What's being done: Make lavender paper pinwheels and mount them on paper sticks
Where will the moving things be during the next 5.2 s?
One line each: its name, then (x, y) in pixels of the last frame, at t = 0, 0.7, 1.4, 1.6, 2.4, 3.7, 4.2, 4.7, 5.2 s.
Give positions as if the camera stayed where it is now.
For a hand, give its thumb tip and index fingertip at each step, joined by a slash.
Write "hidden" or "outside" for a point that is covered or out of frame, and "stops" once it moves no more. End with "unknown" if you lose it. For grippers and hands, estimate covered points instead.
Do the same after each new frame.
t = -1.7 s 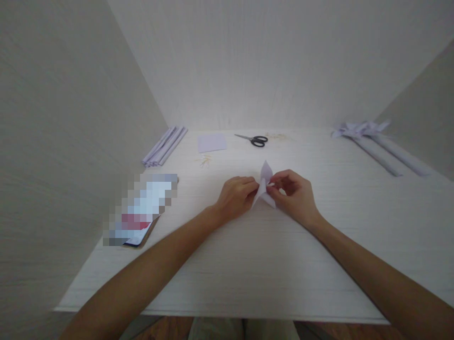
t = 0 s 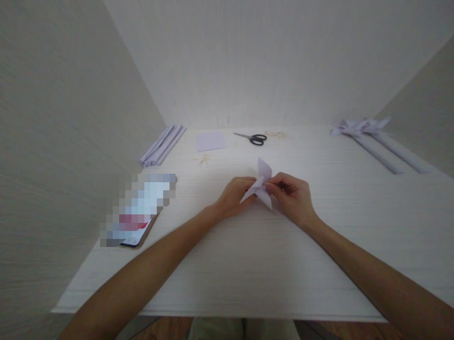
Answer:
lavender paper pinwheel head: (260, 184) (259, 184) (260, 182) (260, 183) (261, 184) (252, 175) (259, 177) (257, 178) (261, 179)
left hand: (259, 192)/(258, 198) (256, 193)/(258, 196) (249, 189)/(257, 191) (251, 190)/(259, 192) (255, 192)/(261, 194) (257, 182)/(257, 188) (259, 184)/(262, 192) (255, 184)/(263, 193) (264, 190)/(265, 194)
right hand: (266, 185)/(266, 188) (263, 187)/(264, 186) (268, 183)/(268, 184) (264, 187)/(266, 185) (267, 184)/(265, 187) (257, 190)/(268, 168) (258, 187)/(269, 167) (258, 190)/(269, 168) (277, 175)/(277, 160)

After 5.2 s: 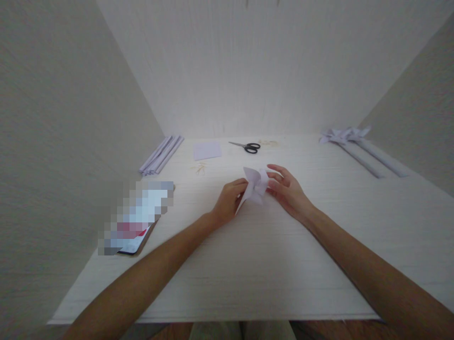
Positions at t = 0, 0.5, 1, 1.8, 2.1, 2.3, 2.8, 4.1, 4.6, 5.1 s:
lavender paper pinwheel head: (255, 185) (257, 188) (257, 189) (267, 181) (269, 180) (268, 180) (267, 183) (265, 186) (264, 187) (281, 178)
rolled lavender paper stick: hidden hidden hidden hidden hidden hidden hidden hidden (164, 151) (226, 156)
left hand: (257, 196)/(258, 199) (256, 197)/(254, 202) (256, 197)/(252, 200) (248, 181)/(247, 185) (248, 181)/(248, 185) (247, 180)/(248, 186) (248, 182)/(249, 186) (176, 150)/(170, 147) (173, 150)/(169, 146) (234, 157)/(236, 152)
right hand: (268, 181)/(269, 167) (262, 189)/(261, 178) (260, 190)/(259, 185) (267, 182)/(268, 178) (267, 182)/(270, 179) (266, 183)/(270, 179) (264, 184)/(268, 179) (263, 186)/(264, 184) (261, 188)/(260, 184) (282, 179)/(281, 176)

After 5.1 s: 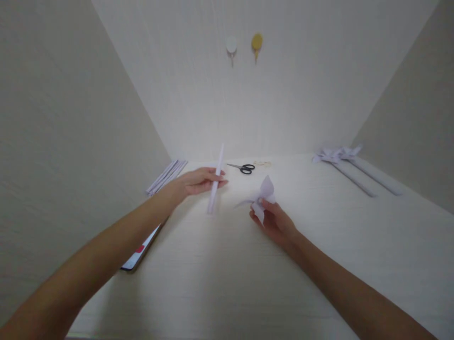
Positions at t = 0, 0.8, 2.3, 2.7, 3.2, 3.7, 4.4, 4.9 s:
rolled lavender paper stick: (216, 179) (237, 225) (250, 259) stops
left hand: (222, 181)/(224, 176) (240, 202)/(250, 203) (254, 231)/(254, 205) (255, 231)/(255, 204) (254, 230)/(254, 204) (255, 230)/(256, 204) (256, 232)/(257, 212) (256, 233)/(256, 213)

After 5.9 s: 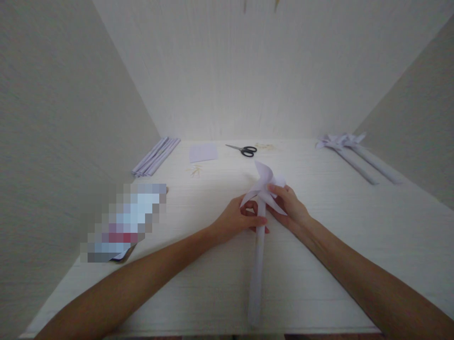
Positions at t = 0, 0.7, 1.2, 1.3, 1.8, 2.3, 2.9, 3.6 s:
lavender paper pinwheel head: (263, 187) (264, 185) (264, 185) (264, 184) (251, 171) (225, 159) (233, 150) (314, 135)
rolled lavender paper stick: (258, 250) (260, 252) (260, 251) (259, 249) (254, 230) (248, 209) (260, 192) (341, 159)
left hand: (271, 223)/(268, 204) (271, 221)/(267, 203) (270, 220)/(266, 198) (271, 221)/(267, 197) (257, 201)/(254, 188) (240, 183)/(237, 179) (241, 183)/(238, 175) (241, 184)/(240, 176)
right hand: (266, 186)/(267, 184) (266, 185)/(267, 183) (267, 184)/(263, 181) (267, 184)/(264, 181) (287, 175)/(269, 178) (243, 209)/(258, 208) (258, 198)/(267, 197) (336, 163)/(335, 161)

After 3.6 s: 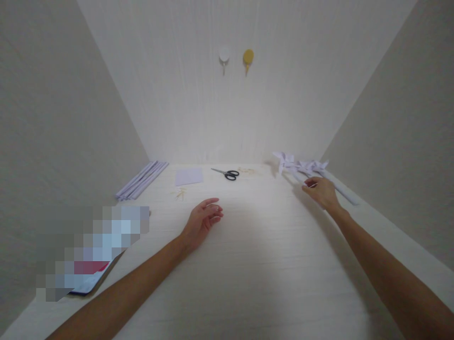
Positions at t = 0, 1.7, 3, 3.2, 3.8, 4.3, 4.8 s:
left hand: (218, 208)/(218, 200) (220, 208)/(221, 202) (222, 212)/(222, 213) (200, 186)/(205, 187) (196, 181)/(195, 180) (193, 178)/(193, 181) (198, 181)/(197, 179)

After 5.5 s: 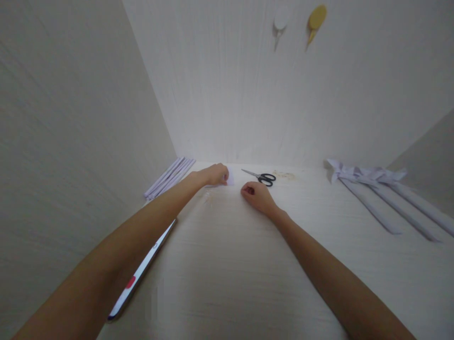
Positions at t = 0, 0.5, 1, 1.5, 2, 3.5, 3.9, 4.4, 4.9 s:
lavender paper square: (222, 178) (222, 177) (222, 179) (242, 162) (262, 207) (275, 250) (273, 284) (268, 251) (268, 266)
left hand: (225, 184)/(226, 182) (223, 180)/(225, 184) (225, 179)/(224, 180) (237, 159)/(233, 161) (255, 205)/(247, 204) (250, 245)/(231, 257) (259, 255)/(245, 263) (252, 246)/(246, 247) (257, 255)/(253, 245)
right hand: (245, 192)/(242, 194) (245, 192)/(241, 195) (244, 193)/(240, 195) (251, 188)/(247, 185) (281, 239)/(281, 239) (308, 244)/(313, 263) (298, 256)/(311, 274) (309, 243)/(313, 262) (289, 285)/(286, 264)

